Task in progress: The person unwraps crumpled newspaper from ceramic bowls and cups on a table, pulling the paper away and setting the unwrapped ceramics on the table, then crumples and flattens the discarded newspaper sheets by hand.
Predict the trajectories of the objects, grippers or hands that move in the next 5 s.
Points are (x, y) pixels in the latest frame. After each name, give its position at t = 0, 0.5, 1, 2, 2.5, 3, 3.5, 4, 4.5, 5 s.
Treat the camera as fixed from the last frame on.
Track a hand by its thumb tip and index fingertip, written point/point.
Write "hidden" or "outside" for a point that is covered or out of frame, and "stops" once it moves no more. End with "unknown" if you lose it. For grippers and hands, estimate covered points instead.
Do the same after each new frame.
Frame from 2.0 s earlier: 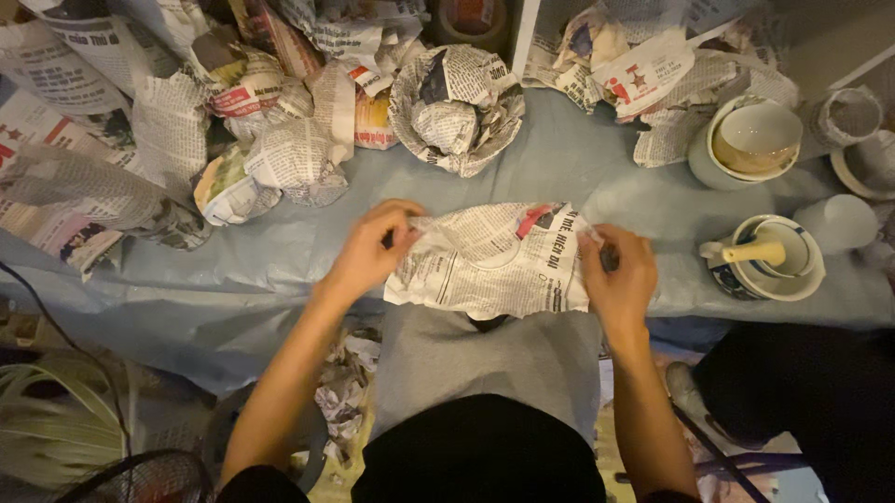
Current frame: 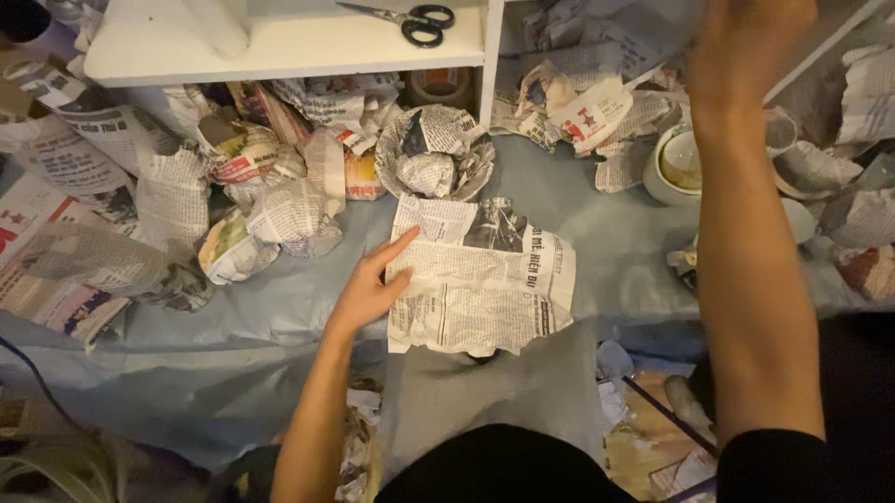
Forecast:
newspaper sheet with black headline: (480, 277) (484, 275) (484, 276) (519, 301) (479, 285) (469, 287) (478, 286) (472, 285) (470, 280) (457, 311)
left hand: (409, 273)/(415, 227) (415, 276)/(418, 229) (412, 273)/(417, 225) (418, 350)/(455, 327) (412, 303)/(407, 299) (395, 293)/(378, 287) (452, 299)/(457, 262) (447, 300)/(417, 257) (486, 339)/(503, 307) (465, 346)/(460, 339)

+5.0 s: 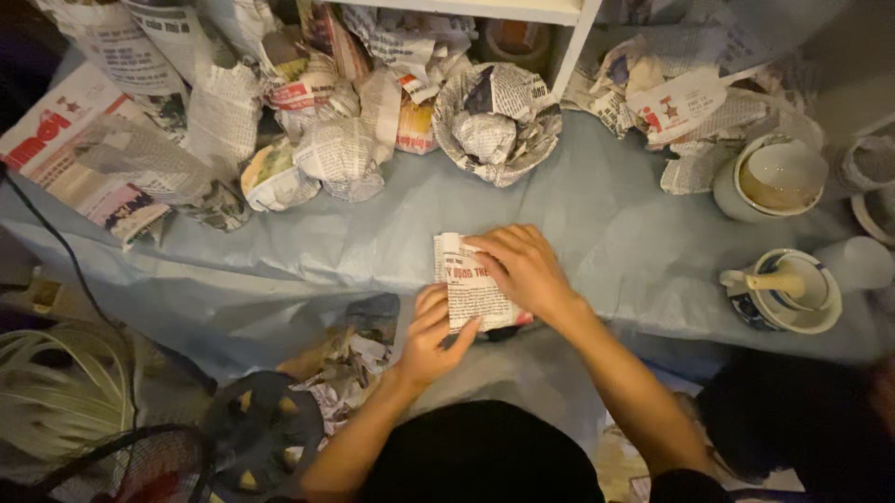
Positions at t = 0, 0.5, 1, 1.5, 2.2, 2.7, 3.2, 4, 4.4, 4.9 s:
newspaper sheet with black headline: (477, 284) (476, 285) (482, 284) (482, 265) (471, 291) hidden hidden hidden hidden hidden
torn newspaper sheet with colour photos: (503, 92) (503, 92) (503, 92) (503, 92) (503, 92) (503, 92) (503, 92) (490, 88) (514, 83) (512, 270)
left hand: (478, 320)/(474, 312) (461, 338)/(425, 327) (440, 320)/(454, 304) (450, 261)/(440, 233) (448, 312)/(453, 266) (449, 301)/(453, 273) (459, 297)/(458, 275) (465, 293)/(463, 280) (465, 292)/(462, 279) (500, 324)/(476, 259)
right hand: (479, 260)/(468, 241) (482, 262)/(464, 250) (514, 335)/(497, 285) (511, 268)/(529, 272) (515, 316)/(499, 294) (830, 307)/(806, 256) (558, 272)/(554, 257) (461, 109)/(509, 76) (498, 102)/(531, 60) (565, 255)/(524, 238)

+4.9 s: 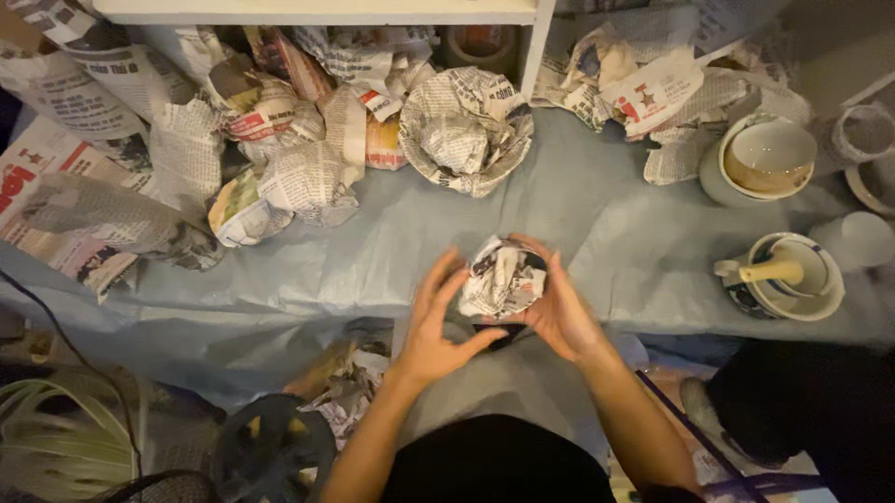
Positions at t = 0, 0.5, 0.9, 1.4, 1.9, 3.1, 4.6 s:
torn newspaper sheet with colour photos: (502, 278) (503, 278) (497, 272) (503, 272) (485, 268) (488, 267) (493, 262)
left hand: (497, 333)/(465, 270) (507, 324)/(488, 260) (510, 313)/(489, 254) (502, 300)/(489, 248) (457, 256)/(462, 281) (450, 262)/(468, 260) (484, 267)/(478, 240)
right hand: (556, 257)/(513, 241) (512, 288)/(530, 261) (500, 273)/(506, 265) (521, 305)/(522, 288) (508, 289)/(528, 270) (562, 258)/(557, 259) (565, 284)/(568, 273)

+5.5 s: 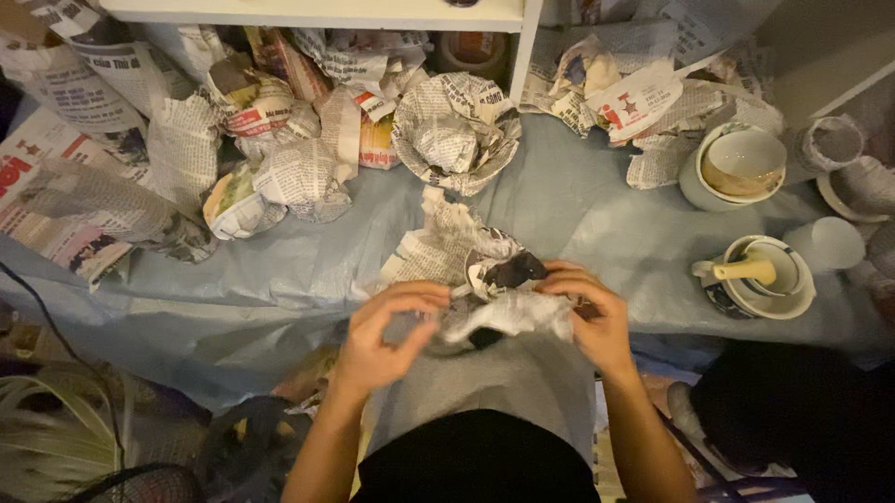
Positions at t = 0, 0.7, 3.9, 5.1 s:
torn newspaper sheet with colour photos: (468, 272) (470, 295) (497, 274) (503, 272)
left hand: (443, 324)/(435, 304) (484, 406)/(480, 331) (472, 292)/(465, 263) (416, 340)/(419, 280)
right hand: (551, 309)/(546, 290) (574, 351)/(564, 287) (604, 135)/(608, 89) (584, 277)/(572, 269)

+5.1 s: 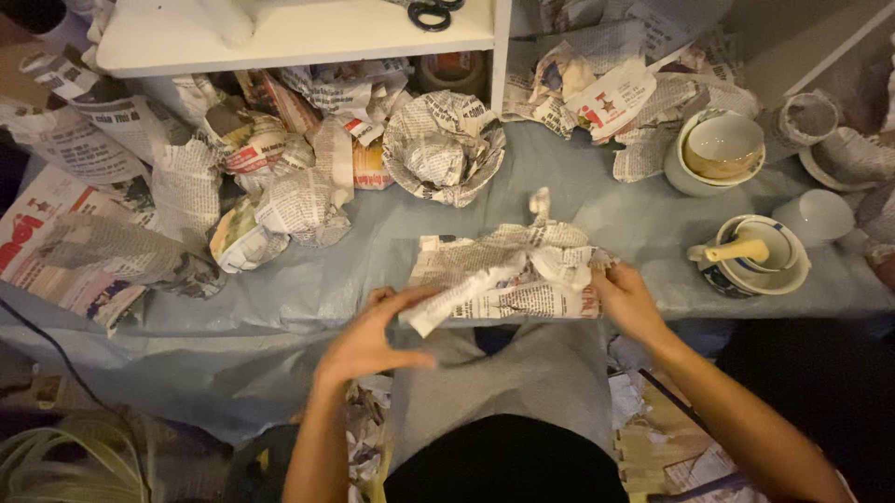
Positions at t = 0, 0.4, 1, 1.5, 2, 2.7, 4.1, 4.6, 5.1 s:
torn newspaper sheet with colour photos: (506, 277) (495, 277) (497, 275) (495, 275) (501, 284) (513, 299) (505, 303) (508, 293) (505, 295)
left hand: (428, 353)/(425, 293) (423, 292)/(414, 295) (422, 286)/(411, 284) (421, 287)/(403, 289) (426, 292)/(408, 296) (435, 292)/(417, 288) (477, 224)/(476, 218) (440, 223)/(443, 219) (497, 323)/(492, 292)
right hand: (587, 273)/(575, 267) (561, 284)/(564, 249) (555, 246)/(561, 211) (567, 243)/(572, 219) (573, 241)/(575, 221) (544, 227)/(556, 209) (545, 226)/(544, 219) (546, 221)/(560, 195) (550, 240)/(553, 228)

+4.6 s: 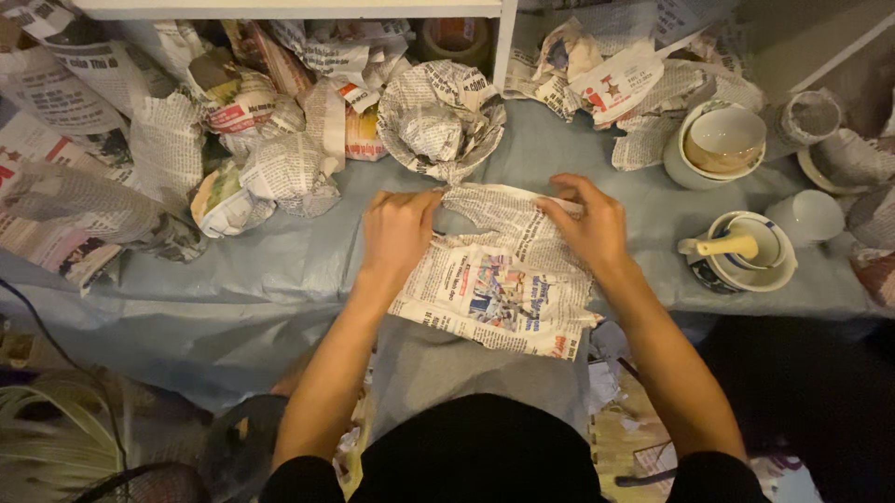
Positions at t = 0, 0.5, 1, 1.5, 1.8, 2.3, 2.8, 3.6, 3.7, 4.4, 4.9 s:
torn newspaper sheet with colour photos: (496, 277) (493, 278) (480, 282) (479, 286) (478, 284) (481, 281) (499, 275) (490, 251) (491, 254) (491, 257) (488, 250)
left hand: (432, 201)/(435, 197) (484, 305)/(480, 273) (497, 326)/(485, 286) (468, 295)/(464, 259) (465, 337)/(465, 264) (415, 301)/(452, 269) (500, 317)/(527, 300) (455, 271)/(430, 238) (455, 269)/(432, 237) (479, 304)/(474, 239) (453, 277)/(449, 262)
right hand: (540, 206)/(555, 181) (542, 225)/(546, 214) (538, 314)/(511, 285) (526, 320)/(500, 289) (566, 342)/(520, 298) (576, 309)/(543, 291) (556, 389)/(534, 353) (519, 273)/(536, 229) (519, 276)/(525, 238) (505, 282)/(517, 210) (528, 279)/(517, 258)

